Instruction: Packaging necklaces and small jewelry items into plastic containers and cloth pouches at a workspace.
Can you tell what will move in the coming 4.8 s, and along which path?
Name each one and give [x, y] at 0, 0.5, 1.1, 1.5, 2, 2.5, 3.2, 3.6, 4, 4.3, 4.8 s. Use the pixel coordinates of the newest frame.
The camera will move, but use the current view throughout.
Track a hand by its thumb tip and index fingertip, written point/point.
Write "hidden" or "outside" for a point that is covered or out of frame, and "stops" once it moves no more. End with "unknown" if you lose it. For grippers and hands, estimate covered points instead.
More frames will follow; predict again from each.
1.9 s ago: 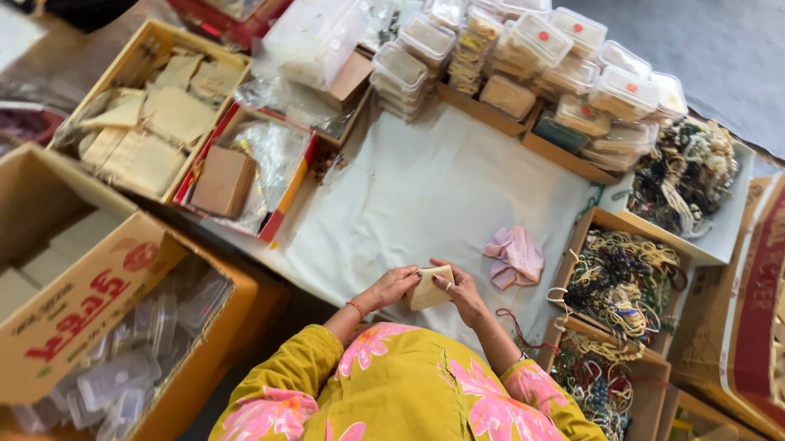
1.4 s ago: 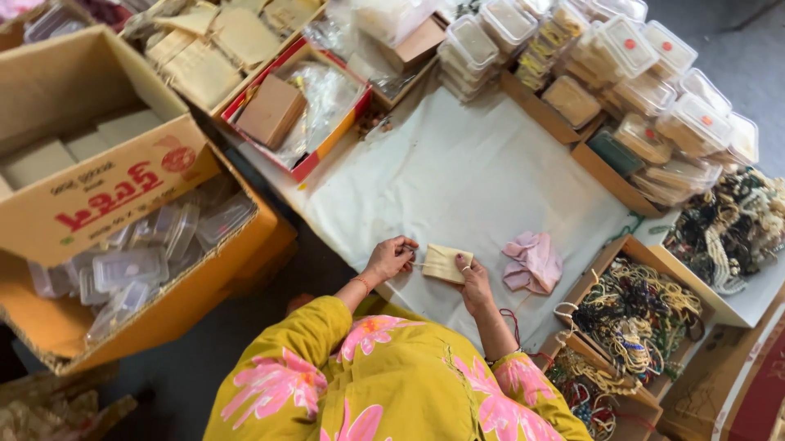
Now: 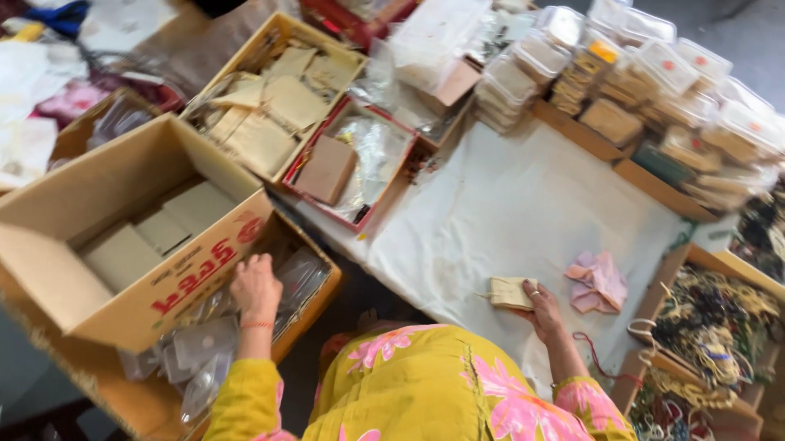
small beige drawstring pouch: [512, 293] [517, 306] [556, 324] [559, 325] [556, 299] [572, 295] [601, 288] [573, 291] [555, 293] [543, 294] [557, 288]
clear hinged plastic container with red sticker: hidden [427, 244] [519, 274] [520, 277] [542, 245] [546, 265] [544, 256] [536, 264] [510, 289] [495, 261] [494, 264]
left hand: [271, 280]/[267, 262] [417, 242]/[423, 221] [503, 274]/[503, 254] [507, 294]/[508, 256] [531, 265]/[526, 224] [535, 243]/[537, 216] [530, 244]/[532, 247] [525, 249]/[533, 234] [503, 276]/[515, 270] [485, 258]/[493, 236] [478, 258]/[491, 233]
right hand: [527, 282]/[518, 282] [533, 297]/[521, 297] [574, 314]/[561, 313] [576, 316]/[563, 316] [576, 298]/[592, 291] [572, 277]/[572, 259] [542, 278]/[566, 258] [590, 278]/[571, 272] [565, 283]/[550, 277] [536, 313]/[553, 284] [555, 300]/[566, 284]

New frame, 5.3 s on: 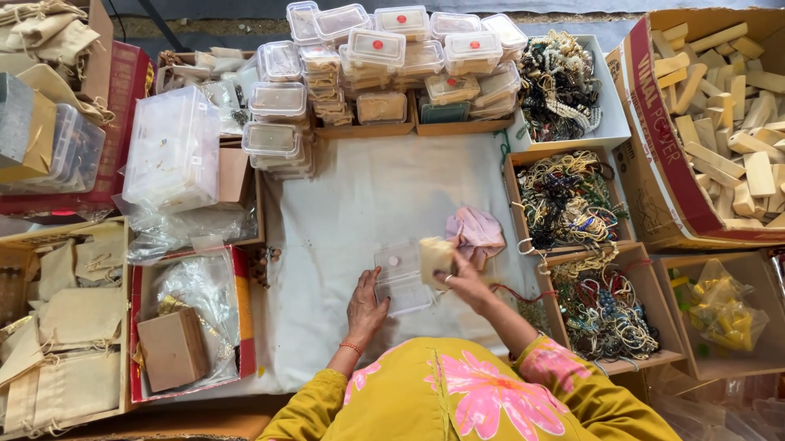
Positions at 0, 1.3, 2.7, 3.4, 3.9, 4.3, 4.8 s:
small beige drawstring pouch: [435, 261] [408, 298] [396, 274] [399, 276] [397, 272] [402, 280] [405, 285]
clear hinged plastic container with red sticker: [404, 289] [407, 296] [392, 268] [397, 272] [397, 271] [401, 278] [403, 282]
left hand: [386, 301]/[377, 267] [384, 286]/[382, 275] [377, 265]/[370, 254] [376, 284]/[374, 260] [383, 294]/[381, 265] [385, 283]/[384, 273] [387, 278]/[390, 262]
right hand: [434, 273]/[436, 249] [402, 265]/[397, 246] [419, 286]/[410, 262] [430, 274]/[425, 258] [422, 295]/[408, 272] [417, 289]/[411, 265] [419, 280]/[413, 265]

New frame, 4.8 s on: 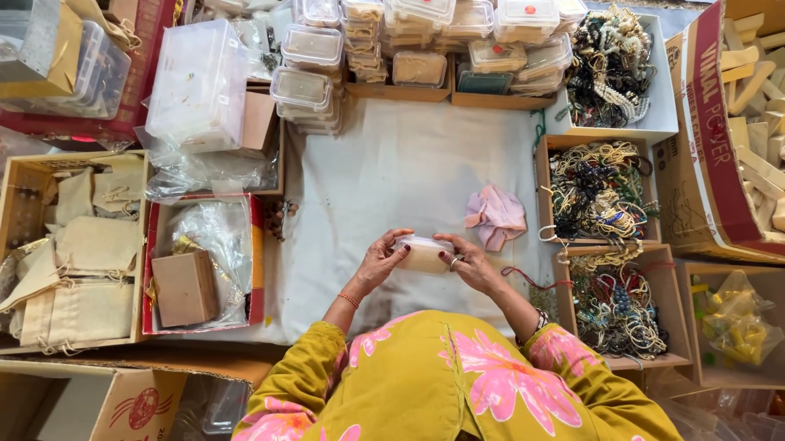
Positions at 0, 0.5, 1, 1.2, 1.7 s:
left hand: [408, 248]/[413, 232] [408, 259]/[410, 247] [407, 264]/[406, 246] [403, 278]/[414, 259] [402, 281]/[416, 261]
right hand: [439, 254]/[434, 238] [437, 261]/[431, 251] [474, 217]/[479, 192] [480, 238]/[485, 211] [451, 247]/[459, 238]

